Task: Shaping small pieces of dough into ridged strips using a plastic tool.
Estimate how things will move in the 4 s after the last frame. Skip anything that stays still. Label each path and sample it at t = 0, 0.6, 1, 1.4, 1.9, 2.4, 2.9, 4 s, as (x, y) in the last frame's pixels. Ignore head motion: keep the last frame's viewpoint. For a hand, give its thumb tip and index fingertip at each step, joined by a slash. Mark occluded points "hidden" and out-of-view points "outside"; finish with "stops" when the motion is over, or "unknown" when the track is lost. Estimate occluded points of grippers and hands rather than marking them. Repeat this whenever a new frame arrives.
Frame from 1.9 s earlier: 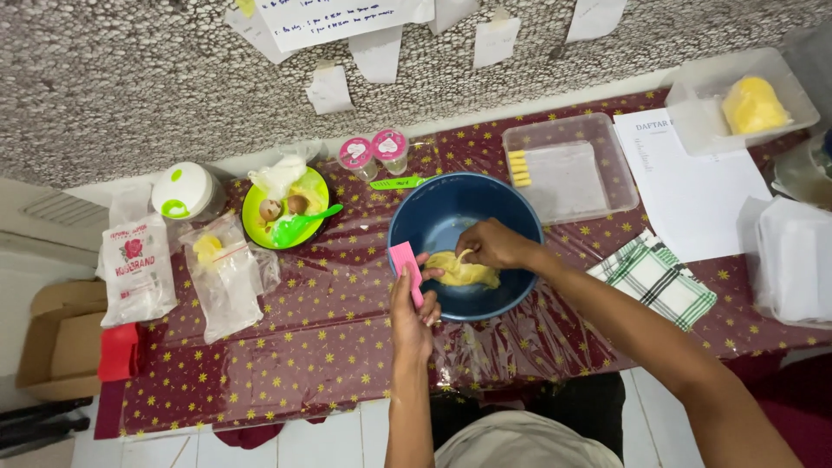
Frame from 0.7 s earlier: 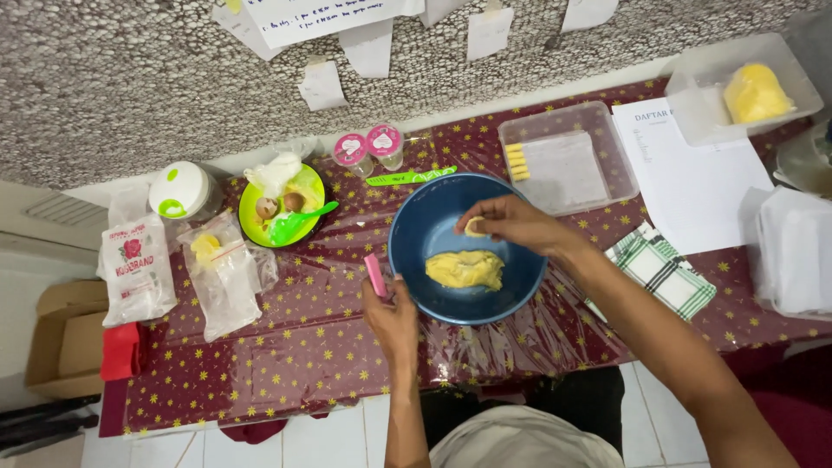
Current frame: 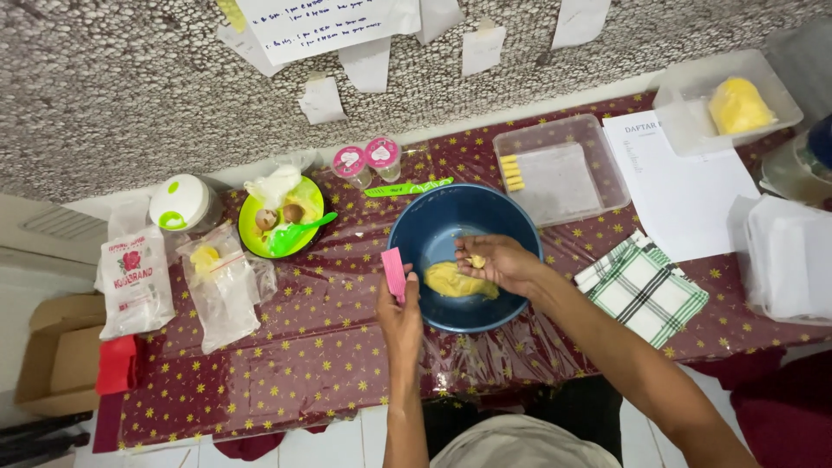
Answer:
pink ridged plastic tool: (394, 274) (405, 273) (409, 271) (419, 266) (447, 250) (453, 260) stops
small piece of yellow dough: (477, 261) (488, 266) hidden hidden hidden (494, 248) hidden hidden
left hand: (412, 276)/(408, 265) (419, 276)/(420, 268) (424, 275)/(427, 267) (431, 273)/(434, 267) (440, 257)/(441, 262) (441, 258)/(429, 250) (474, 242)/(476, 230) (439, 248)/(457, 223)
right hand: (466, 244)/(457, 246) (470, 260)/(454, 244) (481, 230)/(489, 258) (472, 244)/(464, 249) (488, 223)/(475, 230) (484, 236)/(470, 225) (468, 249)/(460, 214) (438, 301)/(432, 262)

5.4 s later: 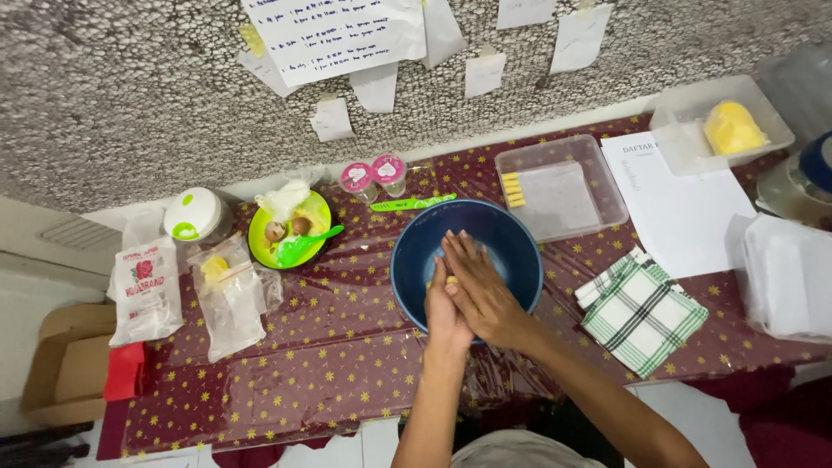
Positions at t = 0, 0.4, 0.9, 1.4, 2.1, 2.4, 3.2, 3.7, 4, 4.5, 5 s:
small piece of yellow dough: (452, 282) (458, 288) (465, 294) hidden hidden hidden hidden hidden hidden hidden (473, 289)
left hand: (426, 247)/(449, 234) (436, 297)/(435, 248) (431, 265)/(458, 241) (458, 260)/(468, 248) (436, 266)/(460, 246) (441, 260)/(462, 245) (471, 269)/(480, 254) (454, 262)/(480, 243) (438, 260)/(465, 246) (437, 266)/(474, 243) (438, 261)/(468, 247)
right hand: (447, 290)/(442, 245) (452, 281)/(451, 240) (458, 302)/(457, 264) (453, 281)/(469, 232) (440, 329)/(431, 283) (453, 274)/(452, 222) (469, 278)/(466, 231) (451, 288)/(454, 239) (449, 285)/(441, 232) (443, 317)/(442, 262) (461, 299)/(456, 248)

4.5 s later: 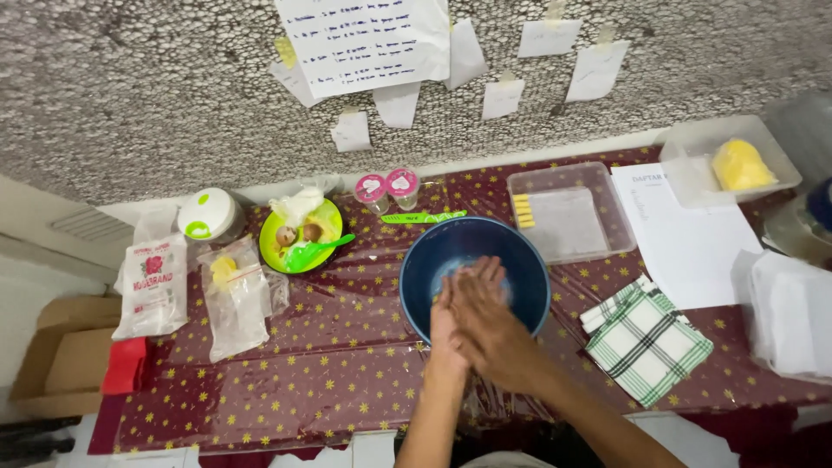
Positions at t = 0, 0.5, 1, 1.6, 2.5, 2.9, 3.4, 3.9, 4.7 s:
pink ridged plastic tool: (466, 285) (466, 285) (466, 285) hidden hidden hidden hidden (470, 275) (477, 257)
small piece of yellow dough: hidden (483, 302) hidden hidden (477, 297) (474, 307) (489, 293) (502, 280) (501, 276)
left hand: (448, 276)/(487, 256) (449, 271)/(480, 260) (449, 279)/(481, 261) (459, 273)/(483, 250) (446, 270)/(470, 255) (444, 274)/(473, 257) (430, 265)/(457, 241) (461, 282)/(452, 277) (470, 272)/(467, 272)
right hand: (452, 327)/(455, 272) (472, 310)/(470, 260) (463, 295)/(473, 237) (456, 290)/(465, 236) (465, 307)/(468, 262) (465, 323)/(462, 268) (486, 279)/(480, 251) (501, 273)/(490, 263) (497, 285)/(501, 268)

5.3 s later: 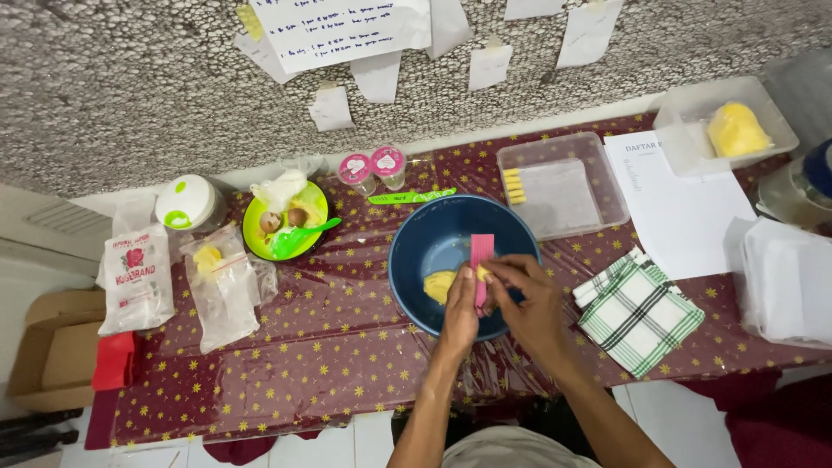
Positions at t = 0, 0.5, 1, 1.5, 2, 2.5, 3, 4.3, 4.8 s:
pink ridged plastic tool: (481, 264) (481, 267) (477, 268) (478, 271) (481, 274) (491, 279) (494, 277) (491, 281) (488, 282)
small piece of yellow dough: (482, 272) (482, 275) (480, 276) (481, 278) (483, 279) (491, 290) (491, 287) (489, 292) (486, 293)
left hand: (467, 270)/(491, 271) (473, 273)/(496, 276) (471, 279)/(494, 282) (469, 278)/(499, 282) (470, 290)/(490, 280) (489, 297)/(503, 281) (495, 300)/(507, 285) (480, 301)/(498, 308) (473, 297)/(495, 311)
right hand: (489, 276)/(482, 263) (492, 278)/(487, 247) (481, 280)/(471, 262) (483, 286)/(473, 270) (484, 291)/(470, 292) (484, 291)/(462, 286) (478, 283)/(464, 289) (478, 291)/(462, 292) (483, 297)/(463, 294)

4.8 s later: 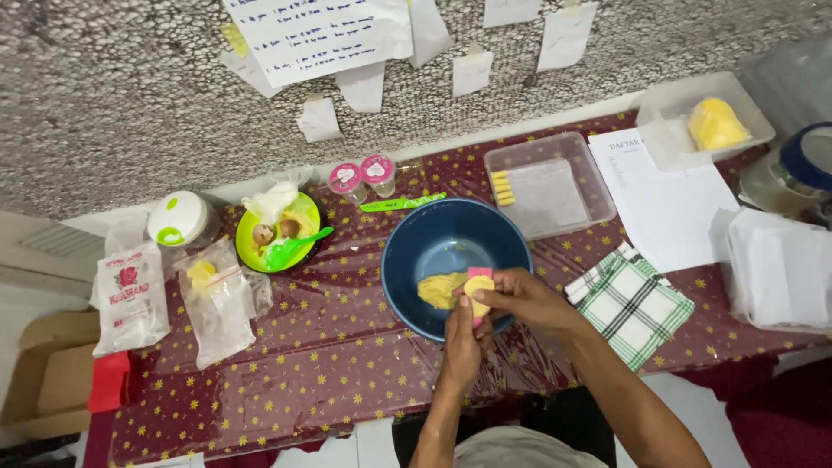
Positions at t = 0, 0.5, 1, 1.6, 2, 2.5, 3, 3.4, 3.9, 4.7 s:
pink ridged plastic tool: (480, 283) (480, 284) (479, 283) (480, 282) (476, 291) (472, 301) (467, 311) stops
small piece of yellow dough: (478, 294) (479, 298) (481, 295) (477, 294) (481, 293) (473, 292) (461, 285) stops
left hand: (465, 299)/(488, 312) (469, 298)/(491, 307) (468, 301)/(473, 281) (472, 302)/(487, 288) (470, 302)/(487, 288) (461, 302)/(480, 298) (448, 307)/(465, 280) (449, 309)/(462, 279) (449, 304)/(468, 278) (461, 301)/(463, 282)
right hand: (474, 298)/(456, 296) (473, 296)/(452, 295) (465, 291)/(451, 292) (470, 280)/(456, 287) (467, 283)/(456, 288) (467, 280)/(455, 280) (468, 296)/(462, 308) (465, 299)/(455, 301) (463, 309)/(453, 288) (471, 305)/(455, 285)

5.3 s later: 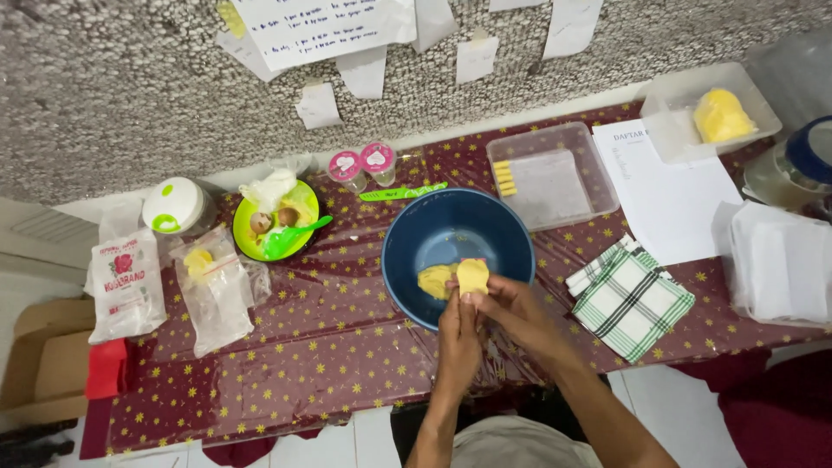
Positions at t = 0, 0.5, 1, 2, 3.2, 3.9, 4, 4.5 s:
pink ridged plastic tool: (472, 294) hidden hidden hidden (428, 305) (417, 301) (418, 300) (430, 297)
small piece of yellow dough: (472, 278) (480, 278) (484, 287) (485, 292) (424, 289) (414, 286) (415, 287) (426, 285)
left hand: (469, 296)/(482, 276) (476, 303)/(491, 288) (478, 305)/(488, 279) (478, 309)/(496, 308) (419, 303)/(446, 309) (414, 300)/(435, 301) stops
right hand: (473, 297)/(453, 282) (468, 295)/(453, 293) (471, 286)/(454, 296) (474, 285)/(459, 288) (464, 262)/(461, 254) (451, 270)/(449, 275) (453, 265)/(451, 273) (465, 279)/(456, 275)

